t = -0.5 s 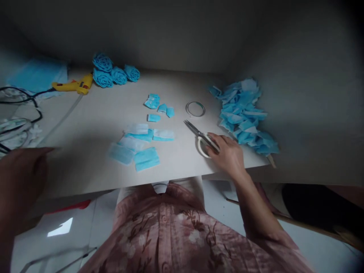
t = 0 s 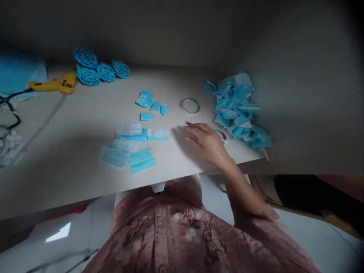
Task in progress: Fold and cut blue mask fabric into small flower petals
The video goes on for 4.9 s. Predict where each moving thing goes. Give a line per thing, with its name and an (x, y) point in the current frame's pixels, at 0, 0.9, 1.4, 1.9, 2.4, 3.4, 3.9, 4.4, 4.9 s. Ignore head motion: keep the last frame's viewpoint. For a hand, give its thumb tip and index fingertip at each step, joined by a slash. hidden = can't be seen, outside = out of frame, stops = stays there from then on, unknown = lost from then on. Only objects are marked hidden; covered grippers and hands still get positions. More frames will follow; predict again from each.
blue mask fabric piece: (136, 136) (136, 136) (137, 113) (143, 108) (152, 105) (145, 119) (140, 121) (144, 128) (144, 128)
white mask fabric piece: (131, 129) (131, 129) (123, 119) (135, 117) (123, 114) (141, 116) hidden hidden hidden
folded blue and white fabric piece: (158, 134) (169, 132) (167, 134) stops
right hand: (188, 136)/(184, 127) (173, 129)/(171, 125) (149, 115)/(142, 109) (145, 109)/(142, 96) (154, 104)/(154, 93) (144, 117)/(142, 101) (144, 113)/(141, 106) (142, 117)/(147, 121) (138, 118)/(146, 122)

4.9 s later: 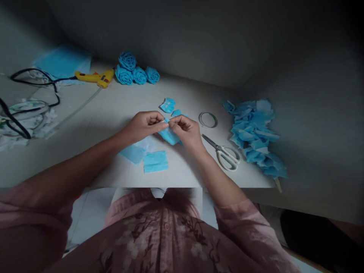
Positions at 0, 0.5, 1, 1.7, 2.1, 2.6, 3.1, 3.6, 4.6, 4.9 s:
blue mask fabric piece: (169, 133) (168, 131) (164, 122) (161, 117) (162, 116) (161, 116) (161, 116) (159, 113) (156, 109) (161, 115)
left hand: (168, 125)/(162, 126) (166, 124)/(161, 125) (163, 116)/(157, 116) (167, 127)/(158, 132) (163, 123)/(157, 127) (164, 125)/(157, 131) (164, 123)/(157, 130) (161, 120)/(155, 127) (162, 116)/(155, 125) (167, 121)/(161, 130)
right hand: (166, 122)/(169, 126) (174, 117)/(166, 119) (171, 122)/(167, 111) (172, 119)/(169, 110) (178, 115)/(172, 109) (179, 112)/(171, 110) (176, 116)/(173, 109) (172, 119)/(171, 109) (176, 113)/(172, 107) (172, 118)/(175, 123)

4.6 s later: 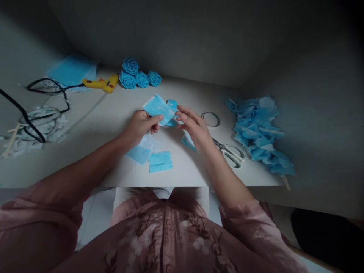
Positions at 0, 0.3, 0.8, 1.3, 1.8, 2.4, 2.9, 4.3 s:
blue mask fabric piece: (159, 110) (163, 116) (164, 122) (160, 127) (161, 131) (162, 129) (163, 129) (173, 128)
left hand: (165, 117)/(159, 126) (170, 121)/(164, 130) (164, 117)/(158, 121) (162, 115)/(163, 120) (165, 123)/(165, 127) (164, 122)/(163, 125) (164, 122)/(163, 125) (169, 124)/(163, 127)
right hand: (178, 113)/(174, 108) (175, 118)/(178, 123) (170, 121)/(174, 125) (169, 126)/(172, 128) (168, 130)/(169, 132) (169, 125)/(169, 128) (173, 122)/(170, 122) (174, 120)/(176, 123)

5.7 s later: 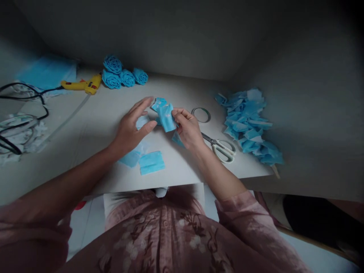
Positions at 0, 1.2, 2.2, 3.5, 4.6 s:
white tape roll: (201, 114) (201, 114) (201, 114) (202, 114) (172, 115)
blue mask fabric piece: (166, 118) (159, 126) (159, 120) (159, 140) (159, 140)
white mask fabric piece: hidden (159, 126) (159, 120) (159, 139) (159, 139)
left hand: (157, 124)/(156, 99) (158, 130)/(160, 105) (160, 122)/(158, 125) (153, 119)/(159, 113) (160, 112)/(165, 119)
right hand: (170, 109)/(171, 113) (159, 119)/(159, 112) (167, 112)/(165, 108) (201, 121)/(202, 124) (224, 148)/(218, 136)

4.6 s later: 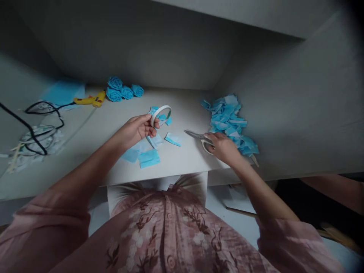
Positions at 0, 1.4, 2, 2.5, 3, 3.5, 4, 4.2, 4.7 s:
white-handled scissors: (205, 140) (166, 138) (169, 135) (167, 148) (165, 136) (166, 133) (161, 147) (167, 141) (165, 139)
white tape roll: (161, 117) (157, 116) (161, 117) (151, 115) (155, 120) (161, 121) (153, 119) (149, 118) (156, 121)
short white tape strip: hidden hidden hidden hidden hidden hidden (145, 144) (156, 138) (152, 133)
left hand: (153, 116)/(157, 121) (152, 124)/(156, 128) (155, 135)/(157, 128) (150, 122)/(149, 125) (152, 125)/(153, 132) (154, 132)/(156, 134) (149, 124)/(148, 131) (145, 118)/(147, 132) (150, 126)/(151, 138)
right hand: (210, 144)/(205, 134) (170, 141)/(158, 144) (177, 133)/(156, 145) (173, 156)/(152, 153) (169, 139)/(155, 145) (170, 131)/(158, 143) (159, 159)/(149, 153) (173, 145)/(158, 148) (169, 135)/(157, 149)

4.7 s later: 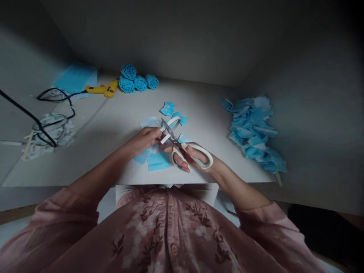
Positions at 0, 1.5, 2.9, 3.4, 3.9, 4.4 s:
white-handled scissors: (181, 149) (173, 162) (182, 150) (181, 148) (184, 148) (181, 151)
white tape roll: (172, 124) (172, 135) (176, 127) (177, 129) (178, 127) (176, 133)
short white tape strip: (166, 139) (158, 153) (168, 142) (167, 137) (168, 137) (166, 142)
left hand: (165, 131)/(163, 141) (169, 138)/(165, 141) (164, 129)/(165, 138) (167, 133)/(165, 142) (166, 135)/(166, 142) (166, 139)/(161, 144)
right hand: (187, 145)/(169, 156) (166, 170)/(166, 159) (188, 151)/(168, 154) (188, 145)/(164, 153) (193, 141)/(173, 158) (188, 147)/(171, 162)

